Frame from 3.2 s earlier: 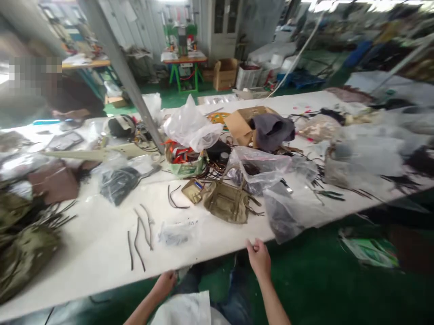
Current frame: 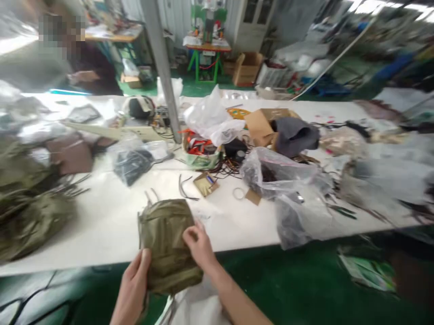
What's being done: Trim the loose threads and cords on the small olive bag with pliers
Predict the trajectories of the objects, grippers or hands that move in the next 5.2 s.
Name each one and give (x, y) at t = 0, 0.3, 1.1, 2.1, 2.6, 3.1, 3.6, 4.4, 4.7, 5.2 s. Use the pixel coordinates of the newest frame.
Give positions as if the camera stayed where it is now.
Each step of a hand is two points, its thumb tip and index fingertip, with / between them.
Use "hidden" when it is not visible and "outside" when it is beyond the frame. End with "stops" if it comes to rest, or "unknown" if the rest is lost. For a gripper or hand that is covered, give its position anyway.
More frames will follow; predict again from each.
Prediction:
small olive canvas bag: (170, 246) (188, 250) (221, 242) (247, 224) (247, 217) (248, 218) (248, 219) (245, 216) stops
left hand: (155, 250)/(160, 247) (164, 250)/(174, 249) (195, 243)/(194, 244) unknown
right hand: (182, 237)/(183, 241) (202, 235)/(202, 236) (238, 233)/(239, 232) (255, 221)/(251, 221) (256, 217)/(251, 218) (259, 219)/(254, 222) (253, 208)/(250, 210) (256, 224)/(248, 218) (289, 210)/(281, 206) (341, 217)/(336, 210)

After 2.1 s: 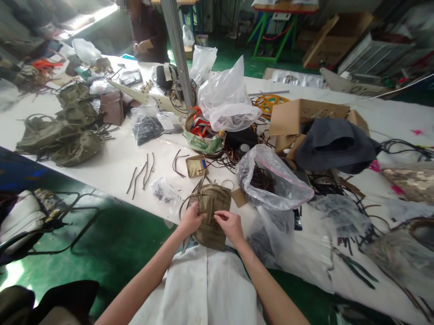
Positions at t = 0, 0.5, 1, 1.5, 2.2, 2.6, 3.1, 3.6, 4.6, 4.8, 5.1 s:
small olive canvas bag: (211, 215) (215, 210) (214, 211) (215, 211) (215, 208) (216, 211) (214, 209) (212, 207) (201, 203) stops
green-handled pliers: (354, 267) (354, 267) (354, 267) (354, 267) (354, 267) (354, 267) (352, 265) (367, 289) (214, 205) (210, 202) (216, 200)
right hand: (216, 215)/(214, 214) (220, 213)/(215, 212) (220, 216)/(214, 216) (222, 204)/(218, 204) (217, 219)/(213, 210) (258, 224)/(252, 215) (354, 276)/(355, 265) (386, 285)/(367, 263) (205, 213)/(209, 209) (210, 212)/(213, 202) (210, 209)/(214, 202)

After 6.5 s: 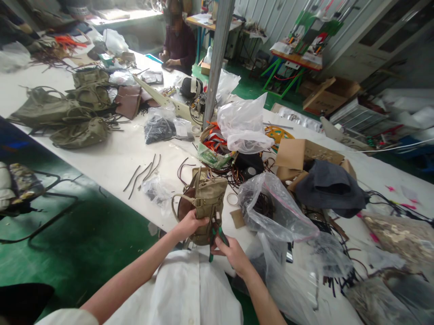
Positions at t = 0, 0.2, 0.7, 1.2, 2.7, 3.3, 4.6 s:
small olive canvas bag: (205, 209) (206, 210) (207, 217) (206, 222) (188, 214) (200, 216) (151, 234)
green-handled pliers: (218, 235) (218, 232) (217, 237) (218, 243) (229, 238) hidden (219, 236)
left hand: (211, 220)/(212, 216) (211, 220)/(212, 217) (210, 225)/(211, 223) (208, 227)/(210, 225) (196, 205)/(195, 200) (182, 185)/(186, 190) (129, 193)/(133, 199)
right hand: (216, 237)/(212, 242) (216, 237)/(213, 241) (217, 240)/(213, 242) (217, 240)/(212, 244) (224, 244)/(227, 243) (211, 234)/(207, 229) (174, 257)/(167, 243)

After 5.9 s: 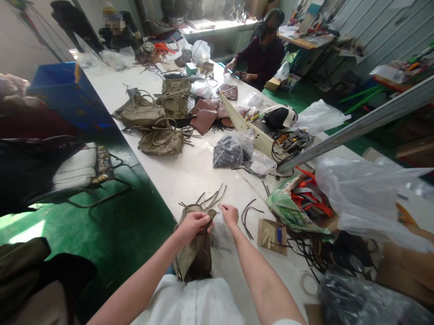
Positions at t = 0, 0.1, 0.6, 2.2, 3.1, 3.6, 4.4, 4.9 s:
small olive canvas bag: (194, 246) (196, 250) (202, 252) (202, 253) (195, 248) stops
green-handled pliers: hidden hidden hidden outside (227, 250) (226, 250) (228, 248) (231, 255)
left hand: (211, 219)/(211, 224) (212, 219)/(213, 223) (225, 229)/(224, 230) (227, 229)/(225, 228) (223, 226)/(219, 226) (222, 225)/(218, 226) (223, 227)/(219, 228) (226, 230)/(220, 230)
right hand: (222, 207)/(220, 208) (222, 207)/(221, 205) (232, 226)/(226, 224) (284, 324)/outside (226, 260)/(223, 259) (222, 254)/(221, 254) (223, 249)/(222, 251) (227, 254)/(224, 258)

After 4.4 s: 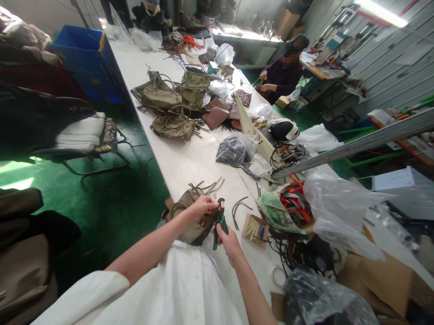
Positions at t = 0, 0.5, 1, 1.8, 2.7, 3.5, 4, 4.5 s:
small olive canvas bag: (191, 218) (191, 218) (192, 219) (190, 218) (182, 209) (194, 208) (192, 204) (190, 200)
green-handled pliers: (220, 226) (222, 231) (222, 232) (234, 271) (234, 271) hidden hidden hidden
left hand: (221, 204)/(215, 207) (223, 208)/(216, 209) (225, 210)/(217, 210) (205, 196)/(200, 199) (208, 184)/(208, 187) (202, 177)/(204, 188) unknown
right hand: (217, 223)/(214, 227) (220, 227)/(215, 232) (219, 229)/(215, 231) (194, 231)/(200, 219) (187, 218)/(185, 224) (222, 188)/(222, 192) unknown

